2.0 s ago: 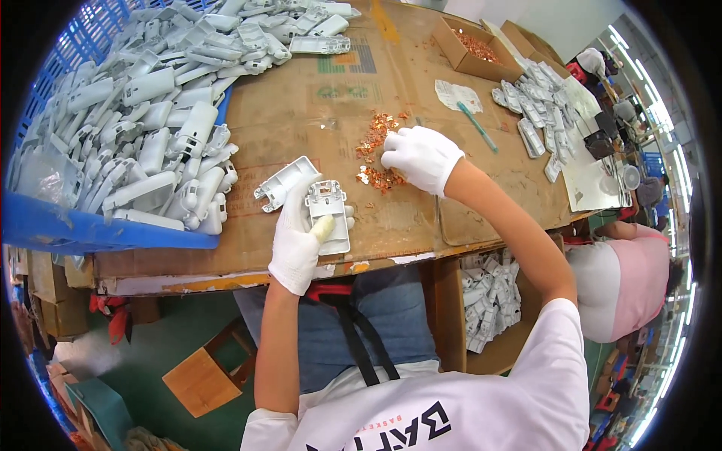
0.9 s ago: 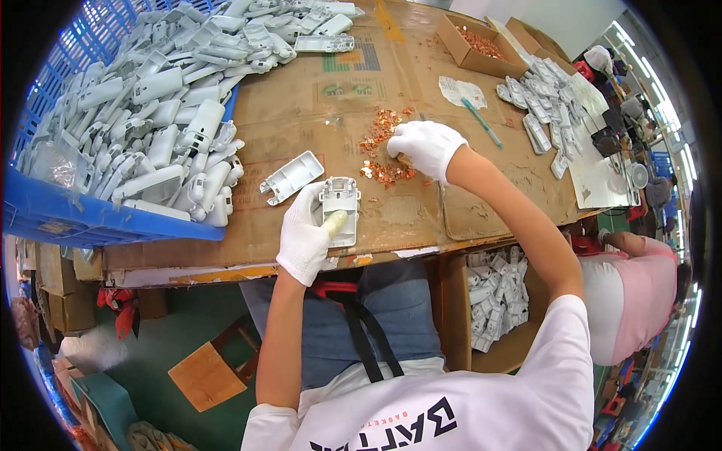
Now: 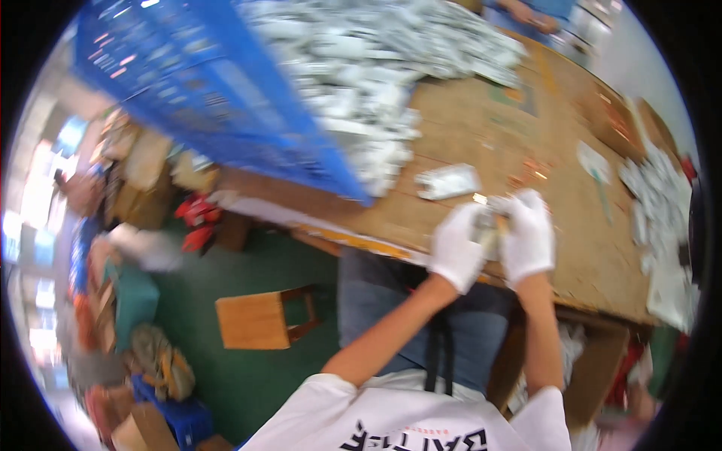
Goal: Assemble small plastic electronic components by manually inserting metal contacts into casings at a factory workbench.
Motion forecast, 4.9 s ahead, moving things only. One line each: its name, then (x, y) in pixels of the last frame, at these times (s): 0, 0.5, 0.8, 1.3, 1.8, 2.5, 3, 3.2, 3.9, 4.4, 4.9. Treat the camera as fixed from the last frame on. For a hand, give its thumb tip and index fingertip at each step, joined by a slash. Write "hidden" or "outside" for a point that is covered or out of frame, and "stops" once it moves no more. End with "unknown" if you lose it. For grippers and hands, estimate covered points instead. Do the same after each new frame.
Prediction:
white plastic casing: (487, 225) (507, 236) (488, 233) (507, 231) (505, 212) (513, 208) (489, 202) (499, 199) (525, 205) (538, 215) (529, 220)
small wooden-handled tool: (503, 225) (520, 237) (500, 234) (511, 233) (510, 228) (526, 225) (479, 234) (483, 229) (522, 226) (532, 238) (523, 238)
left hand: (487, 228)/(482, 207) (503, 238)/(501, 221) (493, 238)/(488, 221) (502, 224)/(509, 215) (502, 199)/(505, 192) (502, 199)/(506, 180) (488, 186)/(494, 180) (500, 179)/(505, 177) (534, 183)/(538, 181) (544, 195)/(546, 189) (537, 197)/(542, 191)
right hand: (503, 220)/(500, 211) (513, 231)/(515, 222) (495, 226)/(497, 216) (516, 226)/(516, 216) (506, 222)/(511, 198) (522, 220)/(537, 186) (480, 230)/(495, 200) (488, 220)/(501, 191) (524, 220)/(537, 201) (534, 230)/(545, 208) (526, 230)/(539, 207)

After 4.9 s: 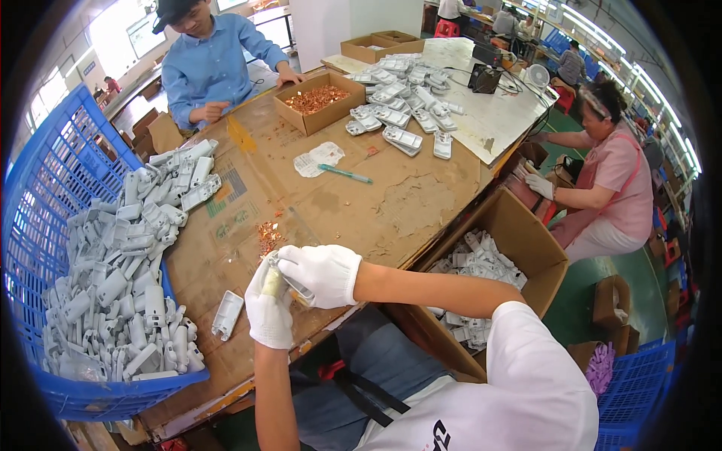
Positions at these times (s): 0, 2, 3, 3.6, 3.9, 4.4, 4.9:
white plastic casing: (289, 282) (249, 306) (257, 309) (268, 308) (268, 307) (260, 313) (255, 282)
small wooden-handled tool: (299, 297) hidden (285, 259) (283, 255) (291, 253) hidden hidden
left hand: (273, 266)/(279, 251) (241, 308)/(245, 290) (262, 309)/(252, 291) (269, 310)/(246, 287) (269, 311)/(248, 289) (263, 320)/(240, 290) (262, 278)/(245, 266)
right hand: (296, 289)/(284, 267) (263, 295)/(256, 292) (284, 257)/(276, 259) (287, 251)/(282, 249) (287, 249)/(277, 249) (280, 270)/(276, 262) (263, 279)/(252, 270)

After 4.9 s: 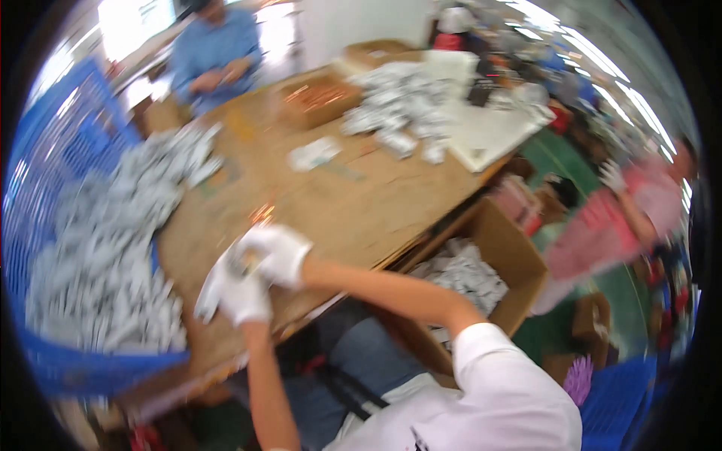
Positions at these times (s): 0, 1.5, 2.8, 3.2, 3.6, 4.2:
white plastic casing: (244, 266) (272, 245) (248, 228) (222, 229) (226, 261) (266, 303)
small wooden-handled tool: hidden (272, 238) (264, 254) hidden hidden hidden
left hand: (251, 263)/(235, 251) (260, 239)/(257, 226) (242, 223)/(238, 214) (214, 242)/(215, 221) (221, 261)/(206, 235) (261, 305)/(241, 279)
right hand: (252, 262)/(243, 253) (271, 234)/(267, 226) (263, 248)/(249, 217) (282, 250)/(275, 250) (295, 250)/(285, 254) (297, 250)/(288, 256)

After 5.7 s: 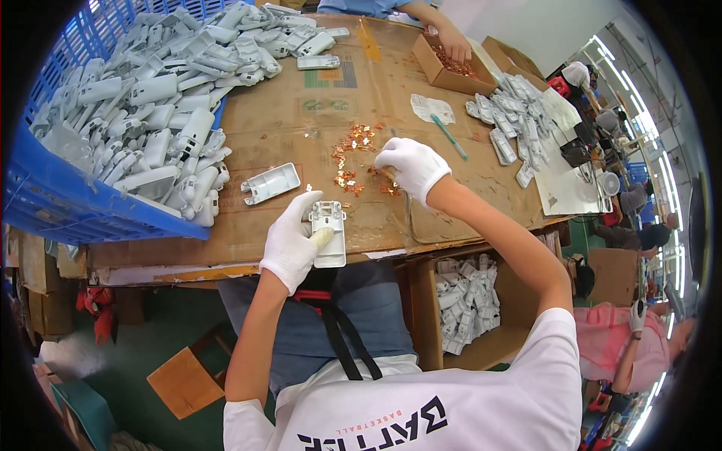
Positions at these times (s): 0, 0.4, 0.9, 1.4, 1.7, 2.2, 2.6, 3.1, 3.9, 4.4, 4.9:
white plastic casing: (328, 233) (334, 234) (334, 232) (337, 216) (343, 203) (342, 206) (352, 215) (362, 185) (390, 158) (478, 132) hidden
small wooden-handled tool: (387, 173) (383, 180) (374, 184) (363, 189) (355, 193) (349, 199) (360, 206) (373, 179) (396, 159) (493, 124) (445, 169)
left hand: (329, 232)/(321, 195) (333, 236)/(328, 199) (333, 232)/(326, 197) (333, 217)/(323, 193) (341, 201)/(330, 184) (346, 205)/(328, 183) (354, 218)/(338, 192) (359, 188)/(352, 165) (381, 146)/(383, 138) (319, 76)/(322, 60) (277, 74)/(277, 72)
right hand: (390, 171)/(380, 168) (386, 176)/(376, 175) (381, 166)/(373, 167) (379, 169)/(371, 166) (352, 191)/(346, 177) (350, 194)/(346, 185) (358, 199)/(364, 182) (364, 180)/(359, 171) (395, 151)/(393, 143) (489, 126)/(490, 124) (436, 173)/(431, 163)

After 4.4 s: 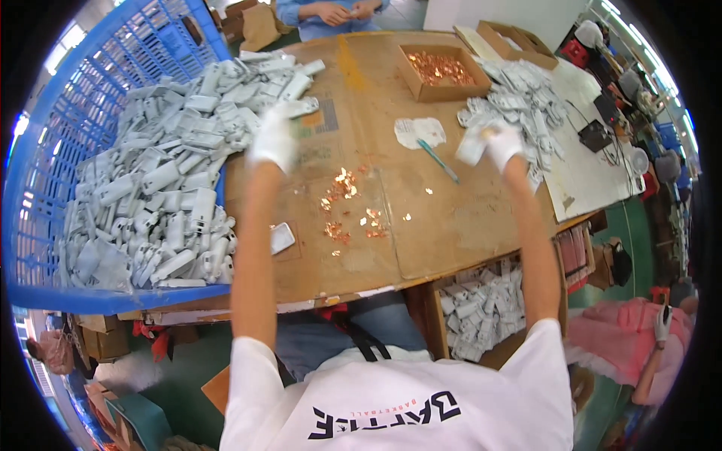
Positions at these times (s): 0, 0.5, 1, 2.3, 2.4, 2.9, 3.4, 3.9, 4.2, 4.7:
white plastic casing: hidden (267, 124) (297, 192) (335, 230) (341, 229) (349, 221) (350, 220) (352, 211) (348, 216) (351, 209)
small wooden-handled tool: (489, 133) (434, 198) (371, 221) (362, 213) (354, 215) (352, 213) (357, 208) stops
left hand: (297, 129)/(296, 111) (262, 132)/(263, 129) (282, 171)/(283, 171) (334, 231)/(323, 213) (338, 230)/(326, 214) (347, 223)/(334, 205) (349, 224)/(342, 203) (349, 215)/(339, 196) (339, 211)/(334, 196) (340, 203)/(338, 194)
right hand: (483, 137)/(486, 133) (425, 203)/(418, 195) (373, 216)/(368, 213) (366, 213)/(363, 207) (355, 219)/(351, 212) (348, 209)/(350, 199) (351, 210)/(355, 200) (347, 202)/(346, 198) (347, 207)/(350, 196) (355, 206)/(356, 196)

